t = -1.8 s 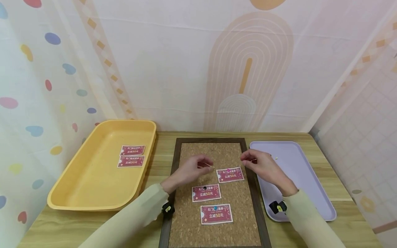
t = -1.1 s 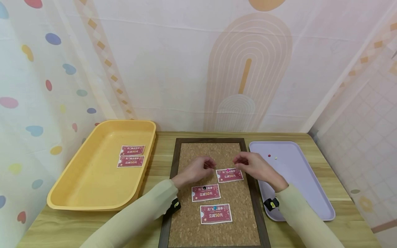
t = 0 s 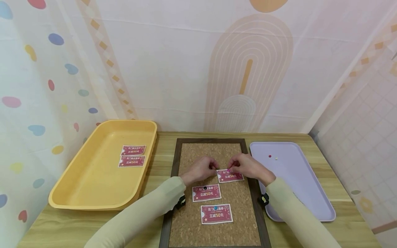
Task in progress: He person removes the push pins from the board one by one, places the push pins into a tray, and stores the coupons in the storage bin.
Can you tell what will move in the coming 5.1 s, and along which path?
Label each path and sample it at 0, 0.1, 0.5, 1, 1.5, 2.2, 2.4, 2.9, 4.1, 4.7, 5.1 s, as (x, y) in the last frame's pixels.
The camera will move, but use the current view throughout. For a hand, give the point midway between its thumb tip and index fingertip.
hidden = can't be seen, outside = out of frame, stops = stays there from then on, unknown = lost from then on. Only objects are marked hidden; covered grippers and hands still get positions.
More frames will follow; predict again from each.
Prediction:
pink push pin: (228, 170) (228, 170) (228, 170) (229, 170) (229, 170) (229, 170) (229, 170) (229, 170) (230, 170) (231, 170) (238, 160)
right hand: (220, 168) (220, 169) (220, 169) (220, 170) (220, 170) (220, 170) (220, 170) (220, 170) (220, 170) (222, 170) (229, 160)

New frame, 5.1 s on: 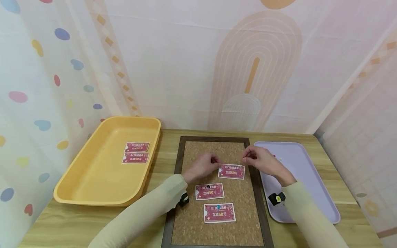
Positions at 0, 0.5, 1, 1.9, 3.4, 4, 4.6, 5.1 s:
red paper coupon: (231, 172) (229, 164) (222, 159) (200, 151) (134, 148) (132, 152) (133, 160) (134, 162)
pink push pin: (242, 159) (253, 155) (260, 154) (274, 151) (285, 156) (285, 160) (282, 163) (281, 164)
left hand: (211, 165) (207, 157) (200, 153) (177, 143) (118, 140) (115, 147) (116, 154) (113, 152)
right hand: (233, 159) (243, 156) (250, 154) (264, 152) (275, 156) (275, 160) (272, 163) (272, 164)

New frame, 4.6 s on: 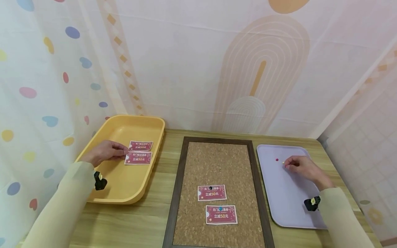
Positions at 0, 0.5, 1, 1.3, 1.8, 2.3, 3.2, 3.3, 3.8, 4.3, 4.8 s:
left hand: (120, 152) (117, 150) (129, 137) (148, 146) (180, 170) (190, 183) (193, 187) (193, 188) (192, 190) (194, 187) (193, 185)
right hand: (275, 166) (275, 167) (274, 162) (265, 162) (242, 167) (222, 174) (204, 185) (204, 185) stops

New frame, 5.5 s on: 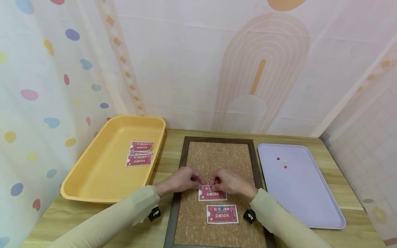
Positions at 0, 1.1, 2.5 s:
black push pin: (211, 187) (211, 187) (224, 173)
right hand: (203, 187) (203, 188) (216, 173)

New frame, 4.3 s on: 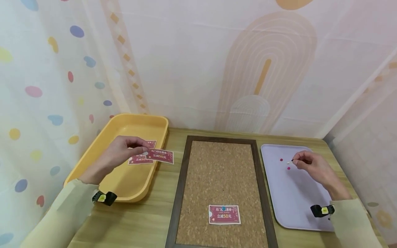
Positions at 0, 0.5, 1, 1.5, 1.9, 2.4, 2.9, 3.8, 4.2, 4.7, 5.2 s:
red paper coupon: (159, 156) (148, 158) (142, 161) (141, 163) stops
black push pin: (292, 161) (295, 166) (291, 170) stops
left hand: (140, 149) (130, 149) (126, 153) (125, 156) (125, 156) (128, 143) (151, 151) (190, 189) (200, 197) (202, 199) (202, 202)
right hand: (283, 161) (284, 166) (282, 170) (280, 171) (280, 171) (280, 165) (273, 165) (251, 181) (239, 187) (227, 195) (220, 199)

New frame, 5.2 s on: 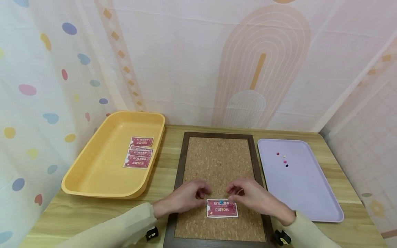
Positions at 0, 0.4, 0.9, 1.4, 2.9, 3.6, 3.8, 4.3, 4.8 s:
red paper coupon: (222, 208) (222, 208) (222, 208) (222, 209) (222, 210) (218, 203) (216, 200) (210, 190) (201, 179)
blue push pin: (221, 202) (221, 202) (222, 202) (221, 203) (225, 199) (229, 192) (232, 188) (242, 178) (256, 170)
left hand: (200, 197) (200, 200) (199, 202) (201, 202) (201, 201) (198, 193) (196, 191) (189, 184) (180, 173)
right hand: (218, 194) (214, 199) (212, 201) (212, 202) (216, 198) (222, 189) (223, 186) (233, 177) (247, 169)

